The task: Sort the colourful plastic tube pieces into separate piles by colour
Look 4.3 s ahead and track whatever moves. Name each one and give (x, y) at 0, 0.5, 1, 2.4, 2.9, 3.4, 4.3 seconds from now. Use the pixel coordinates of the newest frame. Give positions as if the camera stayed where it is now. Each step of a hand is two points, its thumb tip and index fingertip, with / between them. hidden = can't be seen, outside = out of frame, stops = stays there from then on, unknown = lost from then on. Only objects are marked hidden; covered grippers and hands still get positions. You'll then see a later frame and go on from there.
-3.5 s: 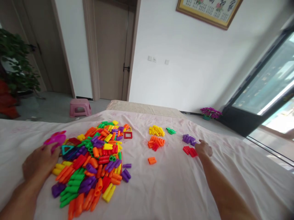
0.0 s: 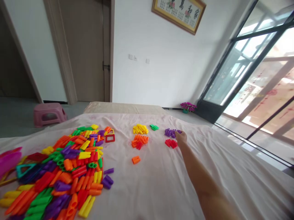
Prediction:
bunch of purple tube pieces: (107, 179) (107, 179) (107, 179) (143, 146) (179, 137) stops
orange double tube piece: (96, 189) (96, 189) (96, 189) (96, 189) (96, 189) (96, 189) (117, 161)

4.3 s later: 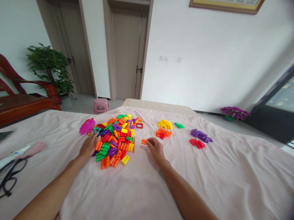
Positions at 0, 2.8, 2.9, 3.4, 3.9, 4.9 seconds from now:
orange double tube piece: (145, 142) (168, 145) stops
red tube piece: (162, 136) (192, 142) stops
yellow double tube piece: (131, 147) (131, 147) (131, 147) (131, 147) (131, 148) (167, 124)
left hand: (98, 137)/(99, 133) (97, 132)/(97, 134) stops
right hand: (148, 142)/(147, 142) (192, 142)/(191, 140) (193, 142)/(192, 140) (156, 140)/(154, 140) (131, 151)/(132, 145) (168, 122)/(171, 119)

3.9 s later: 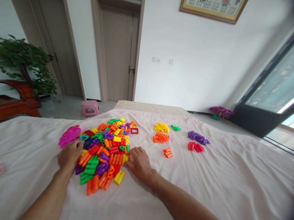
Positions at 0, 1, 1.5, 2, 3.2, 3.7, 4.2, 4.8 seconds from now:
yellow double tube piece: (125, 159) (164, 127) (162, 126) (162, 127) hidden hidden hidden hidden
green tube piece: (128, 148) (128, 148) (128, 148) (128, 148) (161, 127) (177, 129) (174, 128) (174, 128)
right hand: (125, 164)/(127, 157) (164, 125)/(167, 122) (159, 129)/(164, 126) (174, 128)/(173, 128) (160, 129)/(160, 127) (179, 131)/(180, 129) (156, 131)/(154, 130) (140, 150)/(140, 151)

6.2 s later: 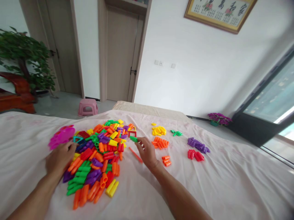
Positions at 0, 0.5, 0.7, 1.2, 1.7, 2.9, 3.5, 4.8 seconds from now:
green double tube piece: (134, 139) hidden hidden hidden (177, 135) stops
red double tube piece: (120, 147) (120, 147) (120, 147) (120, 147) (120, 147) (200, 159) hidden (202, 166)
orange double tube piece: (116, 169) (116, 169) (116, 169) (116, 169) (116, 169) (116, 169) (116, 169) (118, 163)

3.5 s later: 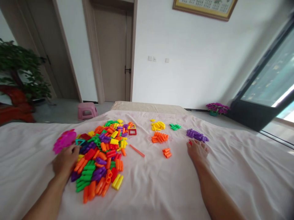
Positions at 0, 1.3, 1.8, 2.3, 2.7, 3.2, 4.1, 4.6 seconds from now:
orange double tube piece: (119, 165) (120, 159) (146, 137) (161, 137) (159, 142) stops
yellow double tube piece: (124, 144) (124, 144) (124, 144) (124, 144) (124, 144) (124, 144) (130, 144) (129, 146)
right hand: (190, 143)/(189, 141) (122, 166)/(119, 159) (149, 138)/(146, 135) (163, 136)/(161, 135) (140, 145)/(136, 145) (124, 154)/(121, 145) (133, 146)/(130, 139) (132, 147)/(128, 142)

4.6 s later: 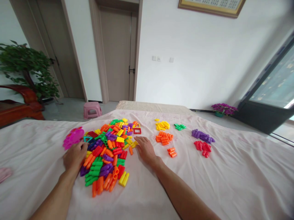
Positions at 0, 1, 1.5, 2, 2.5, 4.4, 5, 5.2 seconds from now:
yellow double tube piece: (135, 144) (147, 135) (167, 136) (174, 142) (177, 146) (166, 124) (161, 122) (160, 122)
right hand: (138, 146)/(133, 140) (150, 135)/(147, 134) (170, 136)/(166, 134) (175, 139)/(173, 141) (178, 145)/(175, 143) (166, 125)/(167, 122) (161, 124)/(164, 120) (161, 128)/(165, 124)

